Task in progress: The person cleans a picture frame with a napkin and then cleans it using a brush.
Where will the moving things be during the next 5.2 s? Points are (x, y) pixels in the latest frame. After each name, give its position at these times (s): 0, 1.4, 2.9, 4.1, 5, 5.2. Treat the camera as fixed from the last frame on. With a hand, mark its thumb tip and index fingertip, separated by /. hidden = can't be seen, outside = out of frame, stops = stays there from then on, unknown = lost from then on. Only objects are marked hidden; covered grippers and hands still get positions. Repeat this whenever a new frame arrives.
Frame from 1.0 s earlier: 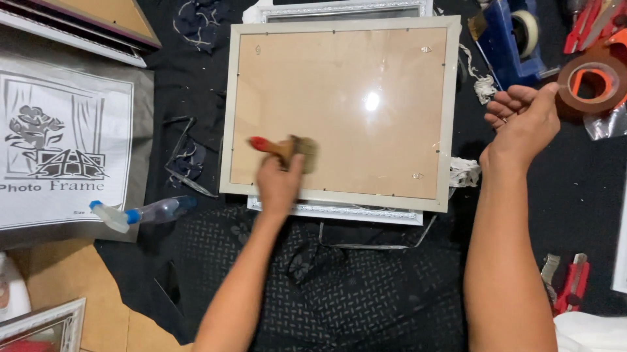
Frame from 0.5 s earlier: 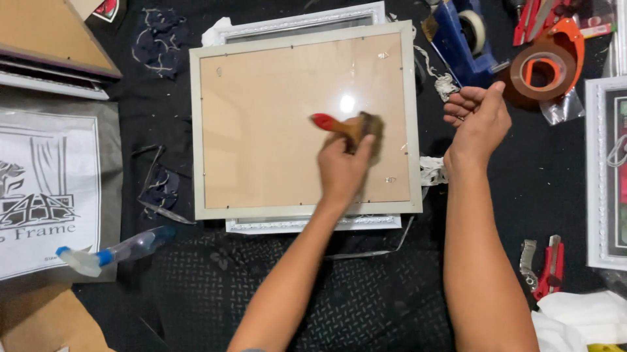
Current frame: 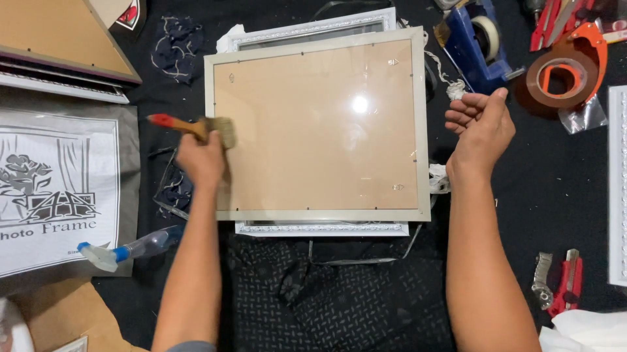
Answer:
wooden paintbrush with red-tipped handle: (198, 128) (391, 87) (187, 59) (204, 127) (206, 212) (216, 154)
left hand: (213, 132)/(204, 141) (412, 97)/(399, 90) (210, 62)/(195, 66) (228, 139)/(212, 117) (163, 126)/(163, 124) (160, 128)/(150, 117)
right hand: (503, 92)/(465, 97) (495, 92)/(457, 100) (434, 100)/(422, 109) (400, 115)/(403, 111) (204, 218)/(205, 214) (213, 160)/(219, 156)

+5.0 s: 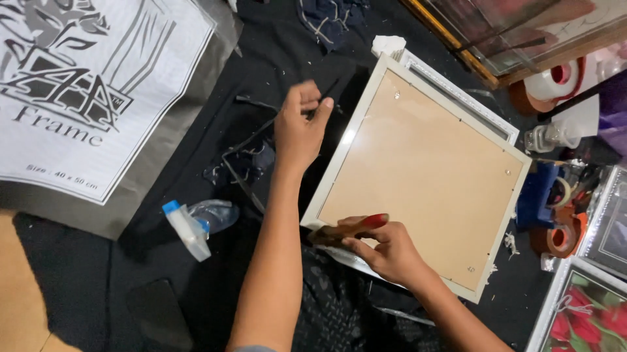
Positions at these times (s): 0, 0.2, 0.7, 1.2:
wooden paintbrush with red-tipped handle: (345, 232) (358, 163) (446, 92) (457, 281)
left hand: (329, 101)/(316, 93) (314, 97)/(302, 71) (331, 99)/(335, 89) (361, 143)/(353, 116)
right hand: (341, 237)/(340, 232) (353, 169)/(357, 166) (427, 103)/(445, 66) (448, 276)/(458, 263)

